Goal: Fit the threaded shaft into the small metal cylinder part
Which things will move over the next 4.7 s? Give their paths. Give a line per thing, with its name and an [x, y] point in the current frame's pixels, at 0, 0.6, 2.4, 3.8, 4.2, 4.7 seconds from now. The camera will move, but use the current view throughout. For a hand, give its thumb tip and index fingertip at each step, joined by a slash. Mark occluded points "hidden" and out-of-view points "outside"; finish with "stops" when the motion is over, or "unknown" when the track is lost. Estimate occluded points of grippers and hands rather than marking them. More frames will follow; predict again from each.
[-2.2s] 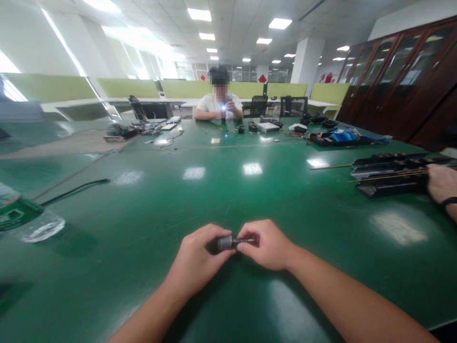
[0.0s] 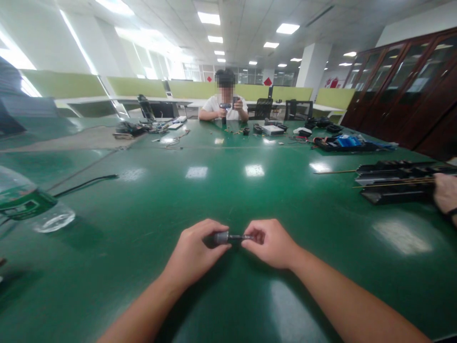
left hand: [226, 242]/[229, 233] [225, 242]/[227, 232] [199, 296]/[209, 282] unknown
right hand: [244, 245]/[245, 243] [245, 243]/[246, 242] [248, 275]/[250, 269] [244, 278]/[244, 268] stops

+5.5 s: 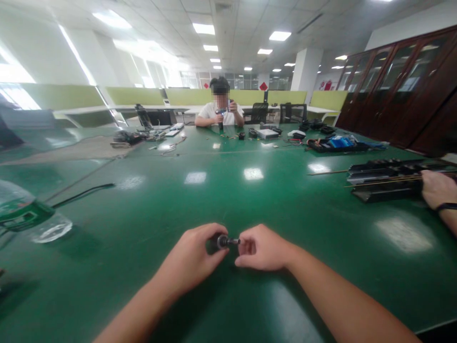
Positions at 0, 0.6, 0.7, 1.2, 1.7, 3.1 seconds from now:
left hand: [225, 249]/[228, 241] [226, 256]/[227, 240] [225, 257]/[227, 245] [229, 256]/[229, 247] [229, 257]/[230, 248] [224, 255]/[225, 245]
right hand: [236, 266]/[242, 259] [239, 254]/[236, 247] [239, 254]/[234, 246] [236, 258]/[232, 253] [235, 256]/[233, 256] [235, 255]/[236, 254]

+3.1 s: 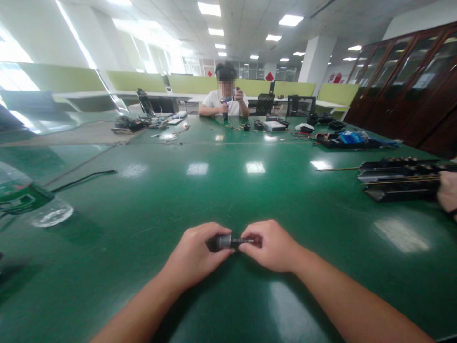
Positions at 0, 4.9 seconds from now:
right hand: [242, 249]/[243, 248] [244, 299]/[243, 283]

